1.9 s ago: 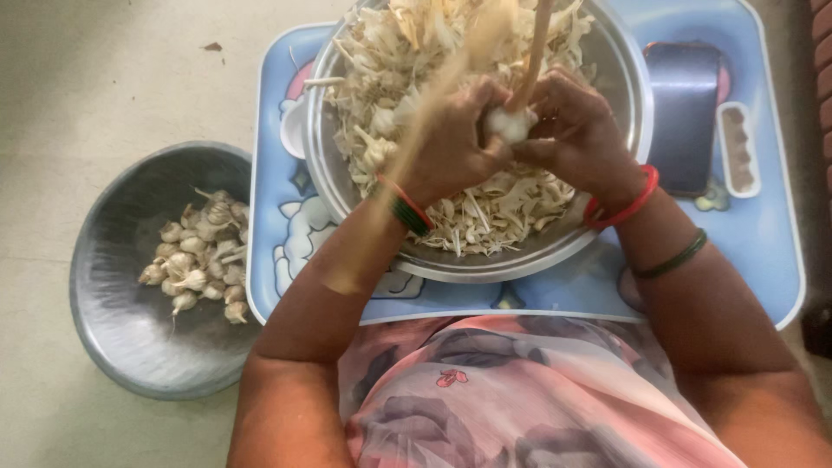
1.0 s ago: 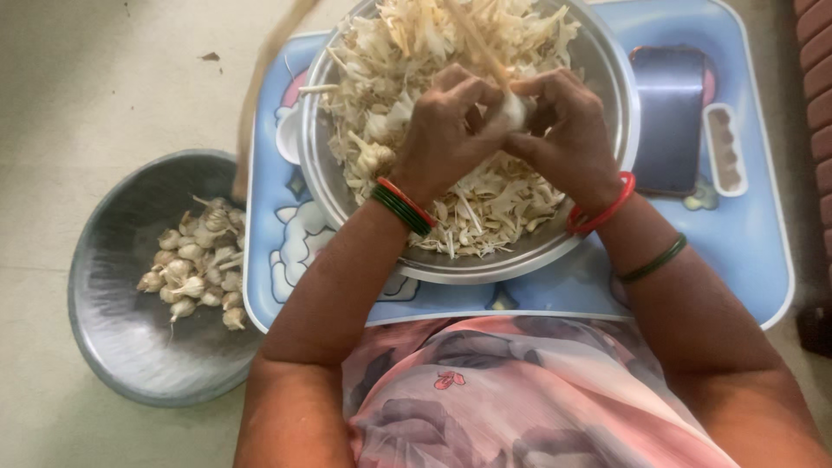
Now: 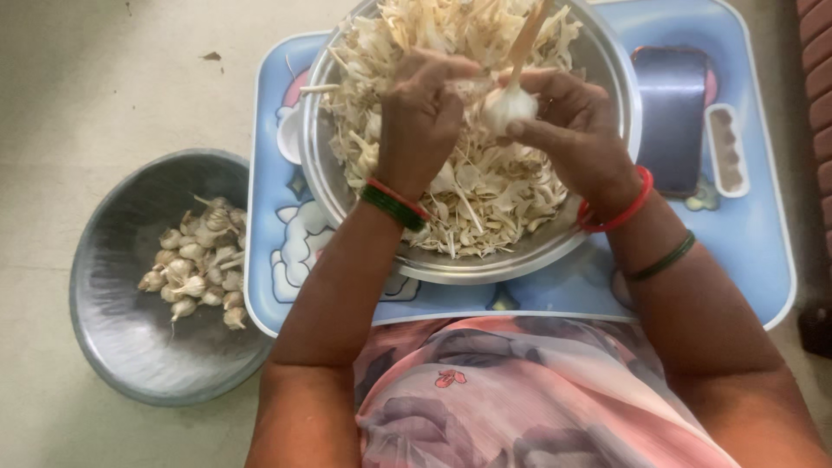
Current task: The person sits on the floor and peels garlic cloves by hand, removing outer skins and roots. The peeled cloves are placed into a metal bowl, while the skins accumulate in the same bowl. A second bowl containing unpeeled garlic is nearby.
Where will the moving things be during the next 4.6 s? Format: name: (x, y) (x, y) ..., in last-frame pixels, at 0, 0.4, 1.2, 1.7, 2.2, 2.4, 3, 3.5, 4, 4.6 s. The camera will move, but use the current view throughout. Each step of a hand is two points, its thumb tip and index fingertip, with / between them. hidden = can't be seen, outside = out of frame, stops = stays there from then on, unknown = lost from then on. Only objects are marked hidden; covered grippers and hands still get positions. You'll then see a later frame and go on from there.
garlic bulb with long dry stalk: (511, 107) (520, 96) (518, 106) (515, 107) (512, 125) (512, 127) (512, 133) (515, 110) (522, 103) (507, 122)
left hand: (448, 83)/(468, 76) (503, 118)/(501, 81) (486, 105)/(485, 100) (495, 114)/(494, 94) (492, 128)/(494, 108) (488, 128)/(491, 109) (492, 134)/(491, 129) (493, 109)/(488, 99) (480, 98)/(477, 95) (483, 118)/(487, 105)
right hand: (514, 123)/(510, 87) (515, 124)/(511, 68) (523, 132)/(522, 83) (522, 131)/(513, 83) (516, 144)/(502, 105) (515, 145)/(503, 103) (514, 154)/(501, 117) (519, 128)/(512, 83) (528, 120)/(529, 73) (502, 149)/(498, 102)

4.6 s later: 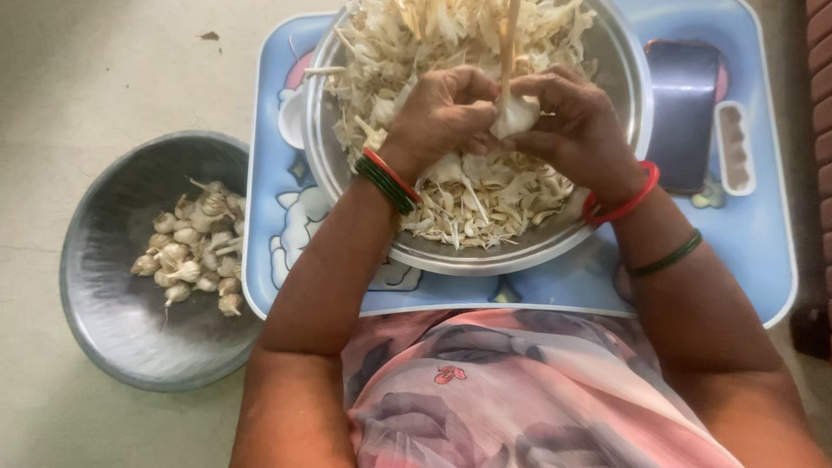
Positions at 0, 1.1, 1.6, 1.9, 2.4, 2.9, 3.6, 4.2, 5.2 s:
garlic bulb with long dry stalk: (515, 114) (517, 97) (516, 101) (524, 93) (523, 96) (528, 101) (522, 115) (517, 117) (521, 100)
left hand: (490, 110)/(494, 97) (505, 112)/(506, 92) (511, 110)/(504, 96) (506, 93)/(510, 84) (485, 73)/(489, 79) (487, 110)/(486, 109) (506, 116)/(499, 97) (488, 102)/(492, 94) (502, 116)/(499, 90)
right hand: (508, 142)/(506, 94) (512, 120)/(510, 77) (509, 124)/(520, 89) (509, 114)/(526, 84) (512, 121)/(531, 63) (528, 130)/(532, 80) (494, 143)/(513, 102) (494, 147)/(509, 100) (504, 127)/(522, 82)

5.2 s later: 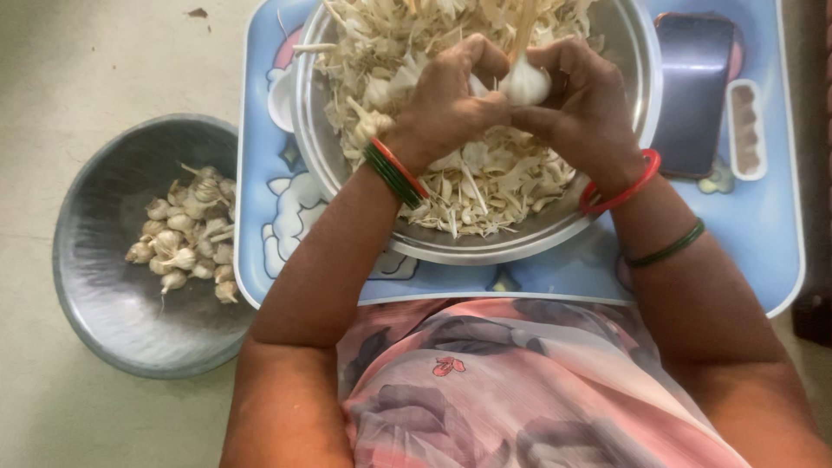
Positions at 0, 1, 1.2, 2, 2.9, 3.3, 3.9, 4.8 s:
garlic bulb with long dry stalk: (524, 83) (527, 85) (530, 77) (542, 70) (512, 98) (525, 77) stops
left hand: (504, 100)/(501, 72) (510, 72)/(503, 58) (517, 92)/(507, 65) (494, 58)/(494, 78) (495, 84)/(503, 72) (495, 73)/(496, 62) (474, 92)/(487, 77) (511, 90)/(508, 81)
right hand: (506, 111)/(525, 64) (512, 111)/(518, 61) (524, 101)/(522, 60) (514, 97)/(536, 46) (492, 127)/(504, 72) (515, 101)/(522, 53) (511, 103)/(517, 56) (508, 110)/(528, 55)

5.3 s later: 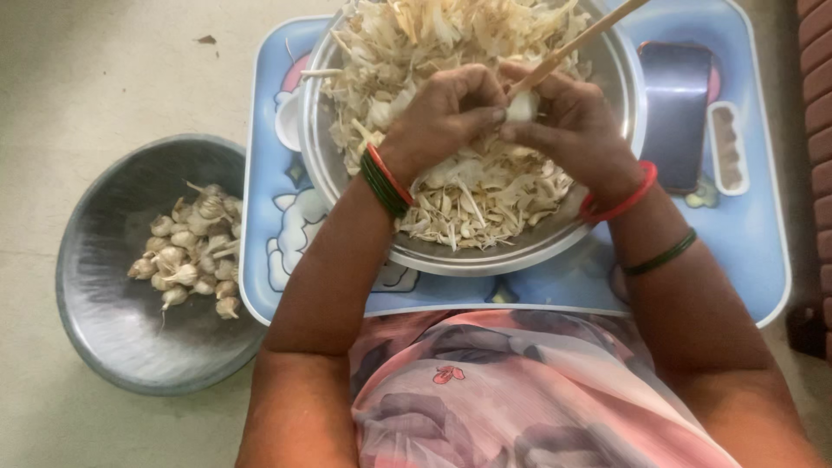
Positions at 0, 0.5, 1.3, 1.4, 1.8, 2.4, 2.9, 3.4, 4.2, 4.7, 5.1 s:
garlic bulb with long dry stalk: (521, 105) (524, 98) (539, 77) (538, 76) (539, 82) (524, 95) (523, 98) (519, 99) (513, 105) (512, 95) (521, 82)
left hand: (498, 110)/(496, 111) (494, 96)/(485, 101) (521, 93)/(521, 80) (523, 95)/(523, 87) (505, 107)/(516, 105) (521, 112)/(512, 90) (521, 109)/(507, 95) (499, 104)/(502, 84) (492, 101)/(495, 95) (496, 91)/(492, 89) (488, 76)/(481, 92)
right hand: (507, 126)/(502, 74) (520, 119)/(521, 87) (544, 90)/(529, 49) (553, 80)/(532, 46) (563, 77)/(562, 53) (520, 114)/(531, 76) (514, 117)/(522, 83) (509, 119)/(520, 83) (495, 127)/(516, 89) (499, 114)/(510, 78) (528, 90)/(519, 56)

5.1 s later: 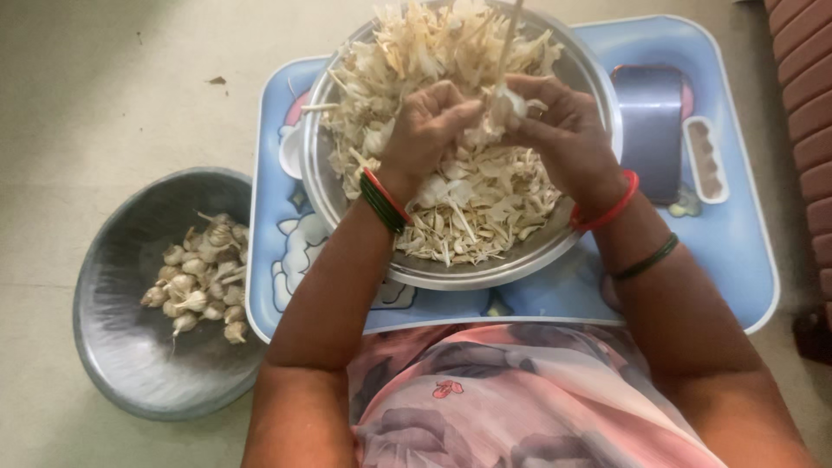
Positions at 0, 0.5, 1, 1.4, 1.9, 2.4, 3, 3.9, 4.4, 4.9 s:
garlic bulb with long dry stalk: (503, 108) (503, 110) (503, 103) (500, 115) (503, 115) (502, 117) (492, 117) (490, 128) (483, 134) (499, 107)
left hand: (473, 103)/(468, 118) (488, 112)/(493, 94) (488, 108)/(487, 102) (483, 101)/(479, 110) (466, 94)/(463, 103) (483, 108)/(486, 106) (475, 112)/(469, 122) (480, 116)/(481, 113) (472, 113)/(475, 99) (469, 115)/(473, 109)
right hand: (509, 116)/(500, 85) (518, 104)/(517, 97) (510, 112)/(517, 93) (492, 133)/(511, 99) (499, 135)/(491, 110) (486, 133)/(501, 102) (495, 133)/(495, 110) (491, 145)/(487, 117) (484, 149)/(482, 129) (506, 124)/(510, 97)

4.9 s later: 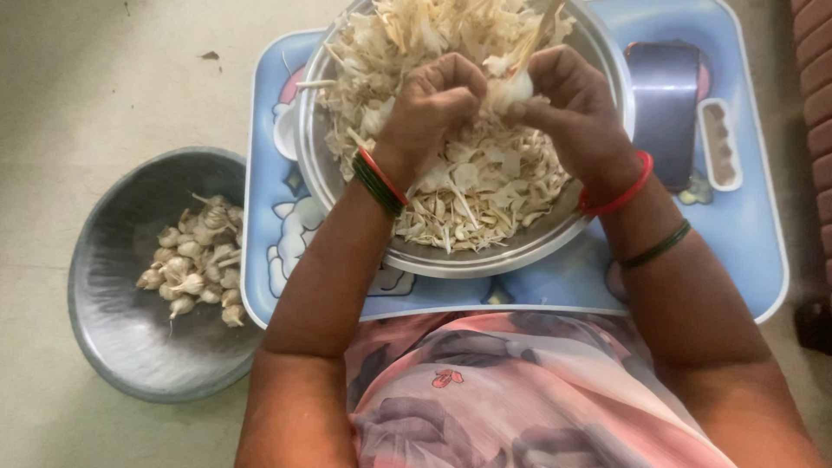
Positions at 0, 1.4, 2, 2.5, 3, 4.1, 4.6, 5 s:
garlic bulb with long dry stalk: (510, 87) (522, 82) (520, 80) (506, 99) (506, 100) (570, 92) (537, 108) (523, 115)
left hand: (478, 96)/(482, 89) (513, 120)/(505, 121) (505, 100)/(498, 93) (490, 98)/(491, 91) (491, 99)/(492, 89) (460, 91)/(489, 44) (501, 101)/(491, 33) (507, 105)/(511, 76)
right hand: (517, 105)/(522, 77) (537, 84)/(527, 75) (523, 103)/(516, 82) (498, 114)/(503, 92) unknown

